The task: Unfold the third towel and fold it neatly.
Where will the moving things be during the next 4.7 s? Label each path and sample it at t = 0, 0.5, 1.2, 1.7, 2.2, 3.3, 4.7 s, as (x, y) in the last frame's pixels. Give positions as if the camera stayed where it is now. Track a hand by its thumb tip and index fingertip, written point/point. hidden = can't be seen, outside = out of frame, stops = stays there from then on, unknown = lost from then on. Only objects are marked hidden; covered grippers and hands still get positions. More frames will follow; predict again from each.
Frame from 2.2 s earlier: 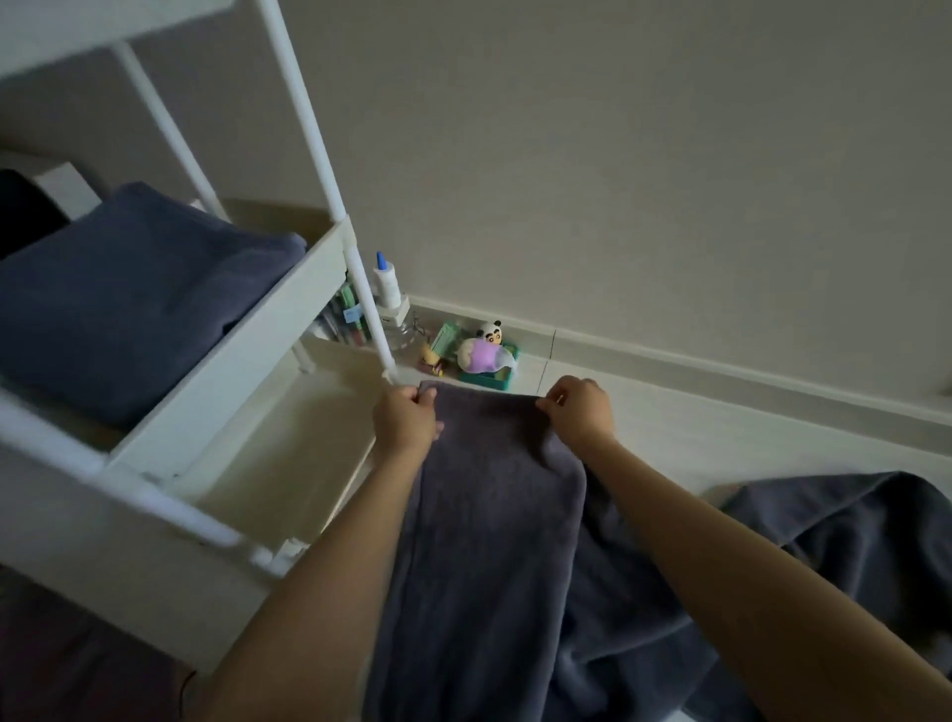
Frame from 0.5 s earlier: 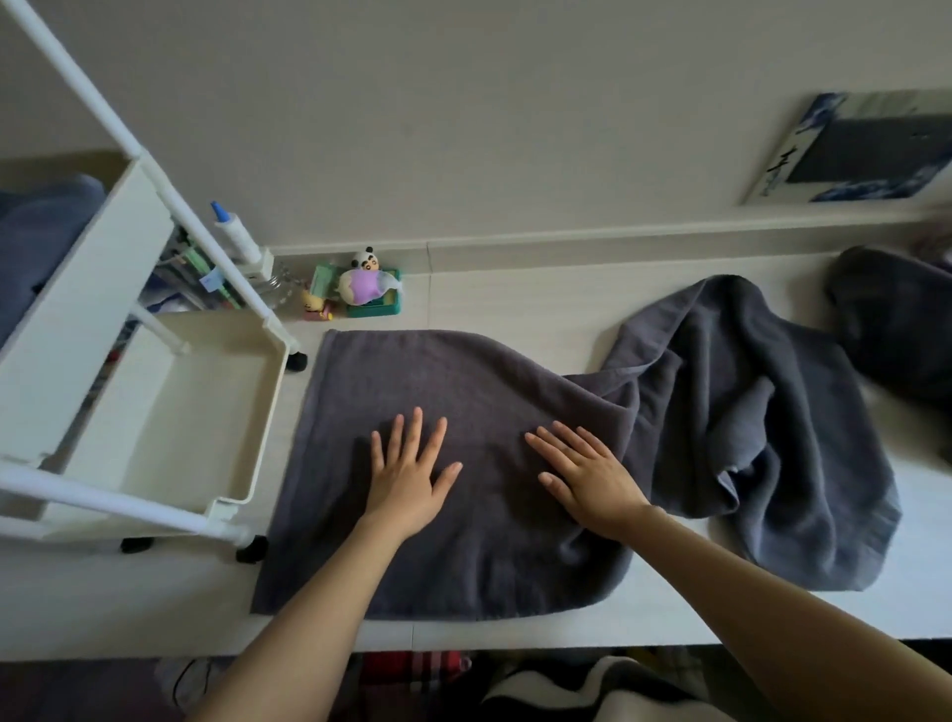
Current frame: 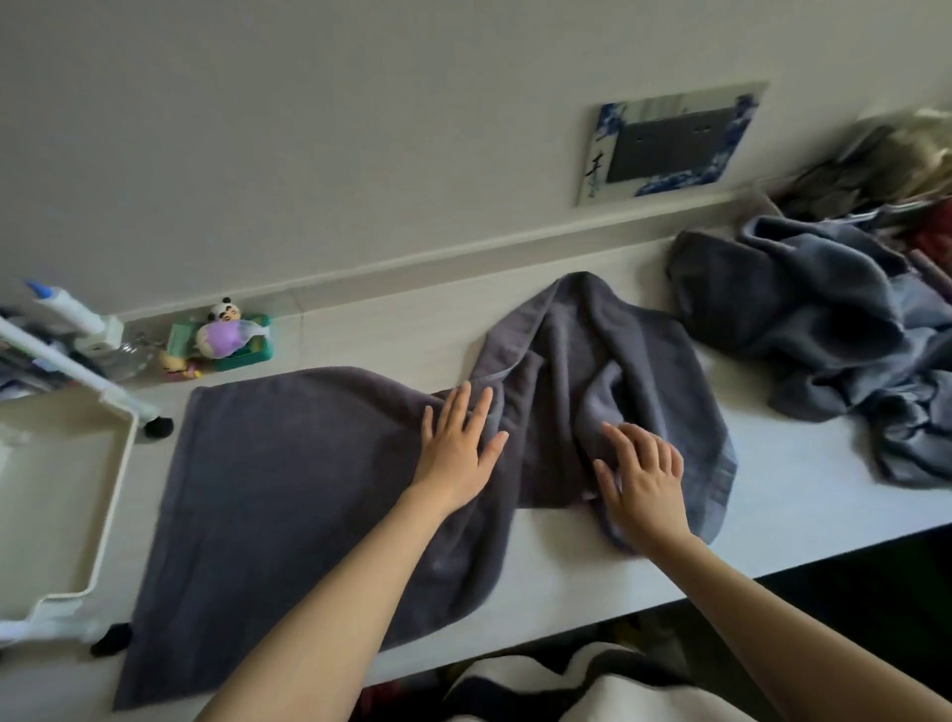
gray-purple towel: (476, 476) (499, 466) (630, 448) (764, 401) (909, 330) (632, 445) (429, 473)
left hand: (503, 429)/(485, 385) (624, 440)/(611, 408) (800, 327)/(808, 336) (919, 243)/(929, 249) outside (586, 195)/(601, 214) (305, 537)/(294, 550)
right hand: (596, 455)/(605, 427) (705, 448)/(758, 417) (818, 359)/(827, 340) outside/(938, 376) outside (714, 311)/(714, 347) (317, 482)/(303, 482)

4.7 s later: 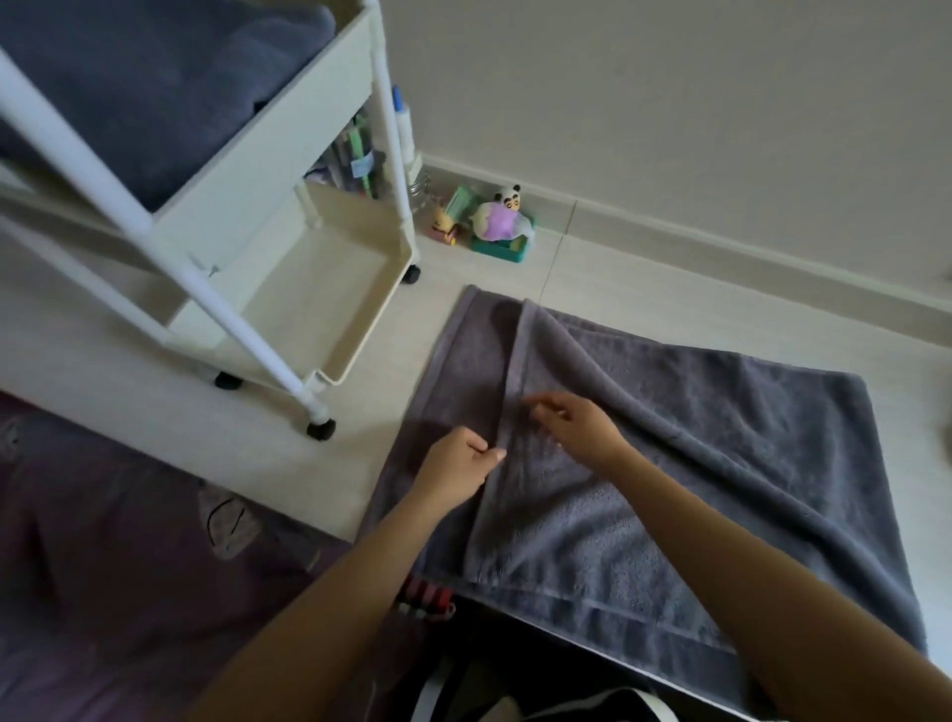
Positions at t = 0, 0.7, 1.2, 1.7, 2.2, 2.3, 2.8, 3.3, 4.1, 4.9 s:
gray-purple towel: (654, 469) (628, 494) (551, 473) (546, 467) (529, 455) (528, 452) (541, 442) (519, 441) (517, 446) (787, 396)
left hand: (502, 448)/(482, 451) (476, 457)/(480, 467) (368, 457)/(364, 476) (388, 483)/(369, 489) (375, 456)/(361, 473) (369, 448)/(359, 472) (365, 448)/(358, 472) (363, 450)/(357, 474) (363, 444)/(356, 459) (644, 311)/(600, 309)
right hand: (541, 408)/(523, 400) (494, 364)/(499, 366) (406, 374)/(417, 366) (433, 362)/(428, 348) (431, 317)/(439, 312) (434, 324)/(449, 315) (471, 318)/(472, 297) (449, 280)/(451, 275) (459, 275)/(463, 278) outside

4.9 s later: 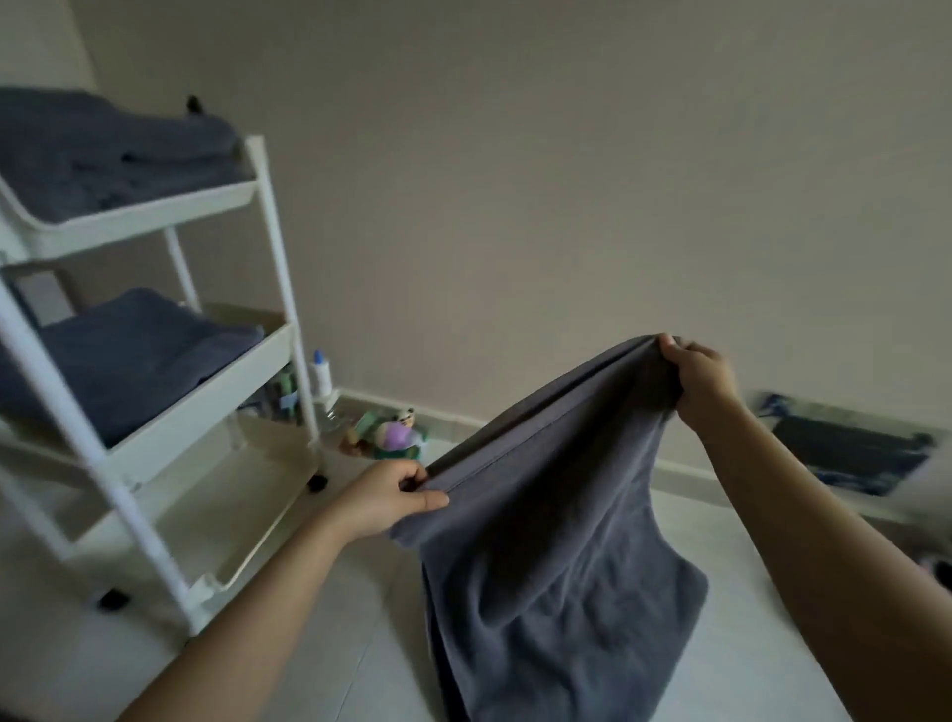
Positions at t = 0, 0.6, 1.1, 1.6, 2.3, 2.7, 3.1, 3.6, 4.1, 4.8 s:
gray-purple towel: (558, 551) (771, 471) (778, 448) (725, 366) (674, 556) (628, 641) (619, 635) (620, 636) (620, 648) (616, 661)
left hand: (452, 495)/(427, 497) (654, 246)/(614, 274) (652, 205)/(620, 230) (625, 166)/(615, 170) (541, 443)/(540, 453) (512, 551)/(507, 561) (510, 562)/(503, 577) (487, 589)/(479, 606) (477, 632)/(466, 654) (463, 666)/(456, 683)
right hand: (658, 337)/(668, 354) outside outside outside (881, 521)/(867, 524) (778, 626)/(775, 633) (765, 635)/(753, 658) (771, 691)/(775, 720) outside outside

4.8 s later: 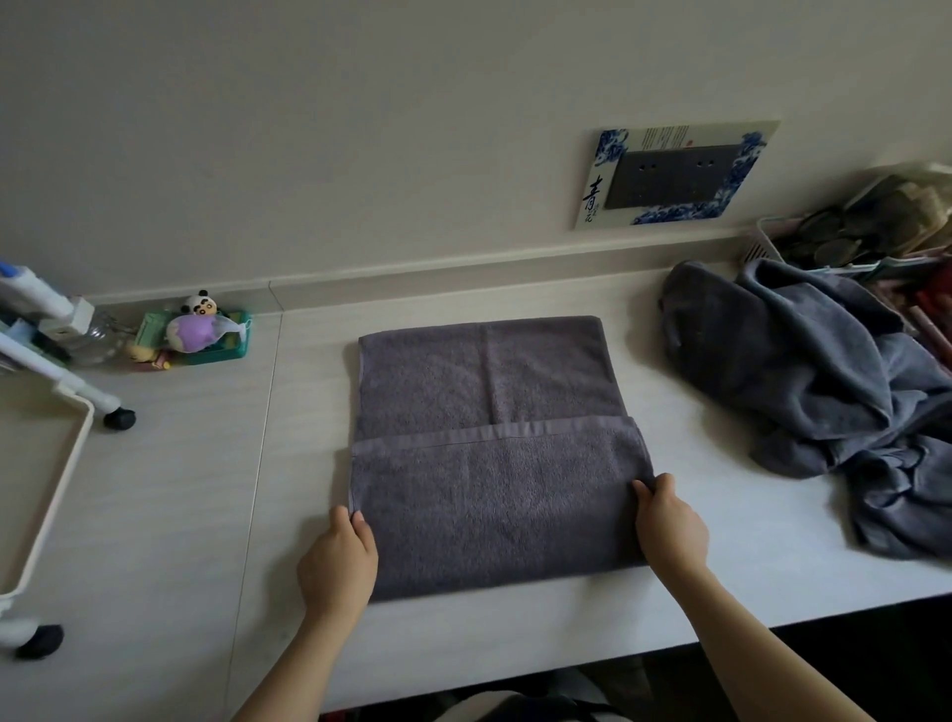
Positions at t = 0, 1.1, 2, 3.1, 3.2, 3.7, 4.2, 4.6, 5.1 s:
gray-purple towel: (495, 462) (496, 462) (499, 455) (497, 487) (494, 471) (488, 439) (488, 437) (466, 331) (477, 418)
left hand: (354, 526)/(350, 544) (352, 522)/(345, 556) (462, 565)/(452, 540) (437, 547)/(432, 534) (430, 497)/(429, 491) (443, 387)/(423, 384) (447, 387)/(426, 379) (419, 322)/(399, 317) (456, 402)/(452, 372)
right hand: (642, 480)/(656, 502) (656, 485)/(661, 510) (565, 545)/(564, 525) (576, 516)/(581, 515) (568, 477)/(571, 474) (524, 382)/(537, 367) (525, 379)/(533, 361) (531, 317)/(538, 302) (494, 404)/(491, 379)

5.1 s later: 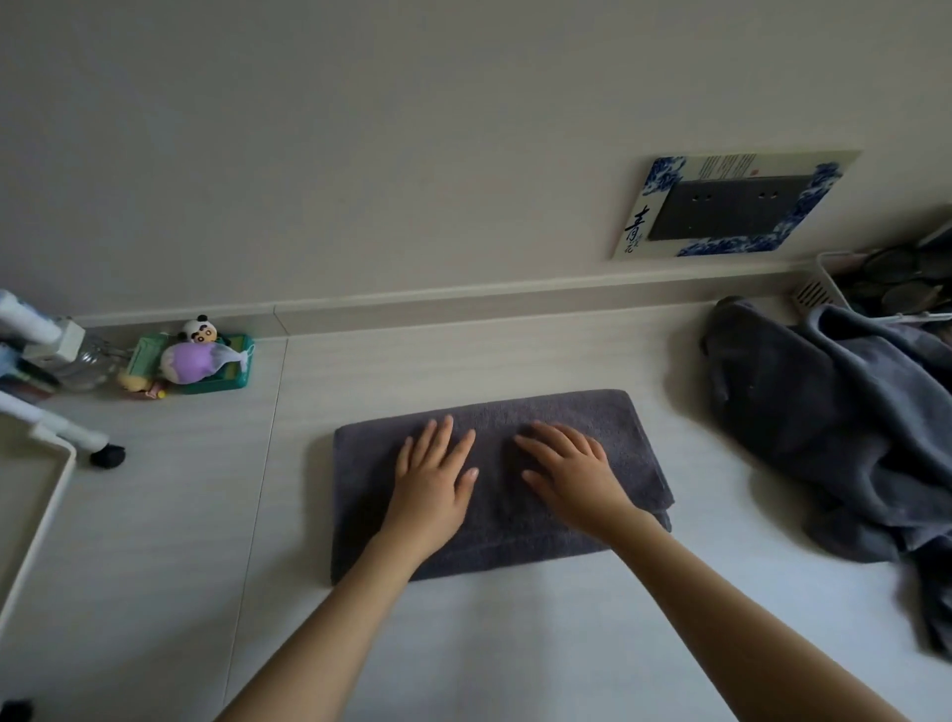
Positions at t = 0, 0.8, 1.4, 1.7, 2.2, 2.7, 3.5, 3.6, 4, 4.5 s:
gray-purple towel: (498, 481) (498, 484) (495, 506) (495, 507) (495, 506) (513, 516) (617, 504) (621, 504) (624, 505) (617, 502)
left hand: (476, 467)/(472, 423) (480, 543)/(477, 530) (475, 555)/(457, 564) (475, 510)/(462, 466) (388, 501)/(323, 469) (440, 492)/(417, 470) (687, 462)/(610, 414) (667, 459)/(612, 423) (589, 441)/(586, 425) (611, 476)/(583, 441)
right hand: (519, 468)/(514, 432) (590, 519)/(581, 495) (597, 549)/(585, 536) (576, 534)/(571, 512) (475, 497)/(472, 453) (502, 450)/(483, 441) (747, 455)/(665, 465) (710, 456)/(667, 478) (649, 491)/(655, 507) (663, 478)/(657, 437)

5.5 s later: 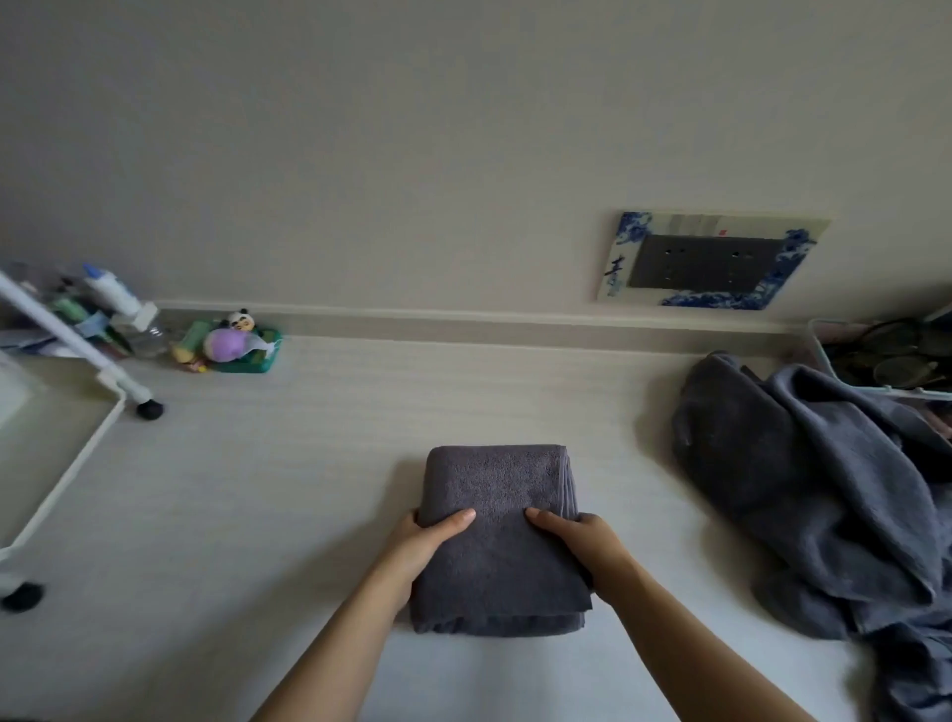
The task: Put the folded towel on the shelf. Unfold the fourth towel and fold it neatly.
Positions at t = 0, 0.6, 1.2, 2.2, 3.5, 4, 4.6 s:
gray-purple towel: (500, 536) (117, 481) outside outside hidden hidden hidden
left hand: (482, 512)/(457, 512) (26, 470)/(17, 451) outside outside (324, 389)/(357, 366) (726, 535)/(724, 527) (836, 556)/(824, 539)
right hand: (523, 512)/(539, 528) (140, 430)/(176, 438) outside outside (383, 406)/(401, 374) (818, 598)/(825, 567) (915, 585)/(930, 584)

